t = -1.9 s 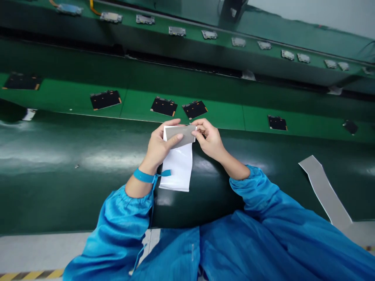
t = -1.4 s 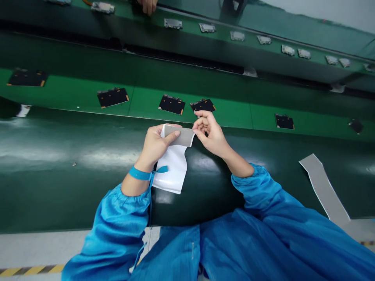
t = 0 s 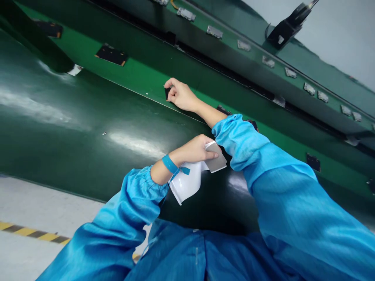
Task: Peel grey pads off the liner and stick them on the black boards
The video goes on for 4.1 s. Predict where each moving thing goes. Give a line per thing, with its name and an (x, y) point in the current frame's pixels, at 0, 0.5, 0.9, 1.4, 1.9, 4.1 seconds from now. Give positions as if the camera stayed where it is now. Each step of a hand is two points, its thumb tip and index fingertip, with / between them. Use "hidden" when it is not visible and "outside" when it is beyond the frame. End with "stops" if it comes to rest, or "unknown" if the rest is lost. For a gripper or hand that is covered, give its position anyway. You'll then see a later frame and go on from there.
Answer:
white liner sheet with grey pads: (196, 170) (196, 171) (195, 171) (195, 171) (195, 180) (194, 177)
left hand: (218, 157)/(220, 155) (218, 159)/(221, 158) (217, 159)/(220, 158) (217, 160)/(220, 158) (219, 167)/(221, 166) (219, 165)/(221, 164)
right hand: (170, 99)/(164, 90) (178, 103)/(170, 95) (185, 105)/(177, 98) (186, 109)/(187, 95) (156, 76)/(160, 77) (172, 90)/(179, 85)

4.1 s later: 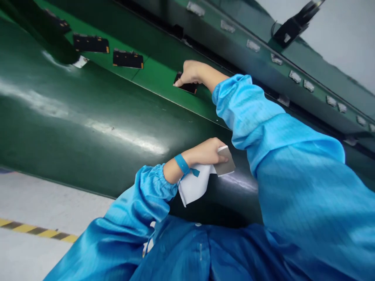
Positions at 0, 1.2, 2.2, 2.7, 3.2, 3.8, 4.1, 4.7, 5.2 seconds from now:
white liner sheet with grey pads: (202, 173) (209, 159) (210, 163) (203, 176) (203, 180) stops
left hand: (227, 161)/(228, 161) (227, 140)/(220, 135) (230, 145)/(223, 140) (226, 160)/(228, 160) (223, 163)/(226, 164) stops
right hand: (178, 86)/(186, 81) (235, 136)/(234, 139) (235, 134)/(238, 131) (186, 94)/(189, 84) (174, 92)/(171, 82) (180, 98)/(178, 89) (183, 101)/(180, 92) (196, 105)/(189, 96) (198, 103)/(201, 88)

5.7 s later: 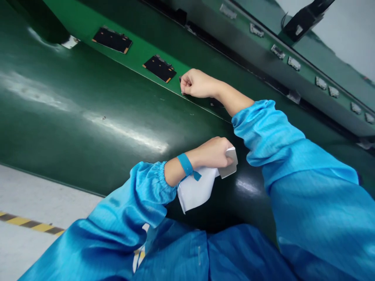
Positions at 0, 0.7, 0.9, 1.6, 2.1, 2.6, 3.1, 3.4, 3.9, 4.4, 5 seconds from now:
white liner sheet with grey pads: (203, 180) (203, 179) (203, 179) (211, 158) (210, 158) (209, 158) (209, 158) (208, 159) (207, 160) stops
left hand: (228, 162)/(231, 164) (227, 161)/(230, 163) (228, 161)/(232, 163) (231, 134)/(222, 134) (228, 136)/(221, 135) (228, 136)/(221, 134) (228, 136)/(222, 133) (228, 137)/(221, 135) (231, 138)/(224, 137) (228, 139)/(223, 138) (227, 139)/(223, 138)
right hand: (184, 93)/(185, 94) (199, 101)/(198, 102) (197, 105)/(198, 104) (233, 133)/(231, 134) (232, 133)/(235, 132) (231, 135)/(234, 135) (231, 132)/(234, 131) (229, 134)/(231, 130) (216, 103)/(220, 94) (217, 107)/(221, 99) (226, 111)/(227, 101)

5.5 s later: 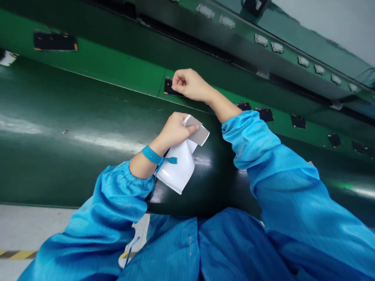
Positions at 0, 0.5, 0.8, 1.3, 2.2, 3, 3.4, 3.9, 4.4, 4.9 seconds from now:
right hand: (171, 92)/(177, 88) (178, 97)/(177, 97) (183, 99)/(183, 99) (191, 102)/(196, 102) (201, 121)/(204, 124) (201, 103)/(204, 96) (127, 74)/(121, 61) (136, 81)/(130, 70) (143, 85)/(140, 75) (161, 88)/(166, 72)

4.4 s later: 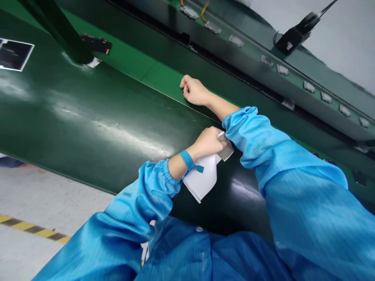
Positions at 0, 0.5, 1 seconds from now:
right hand: (182, 96)/(183, 88) (198, 101)/(206, 89) (228, 135)/(232, 123)

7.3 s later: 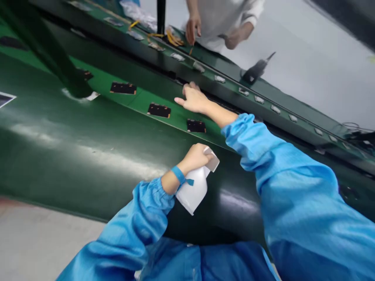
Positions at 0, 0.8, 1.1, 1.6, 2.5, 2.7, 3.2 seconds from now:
white liner sheet with grey pads: (196, 181) (205, 171) (213, 177) (225, 187) (222, 194) stops
right hand: (176, 98)/(184, 97) (216, 153)/(212, 151) unknown

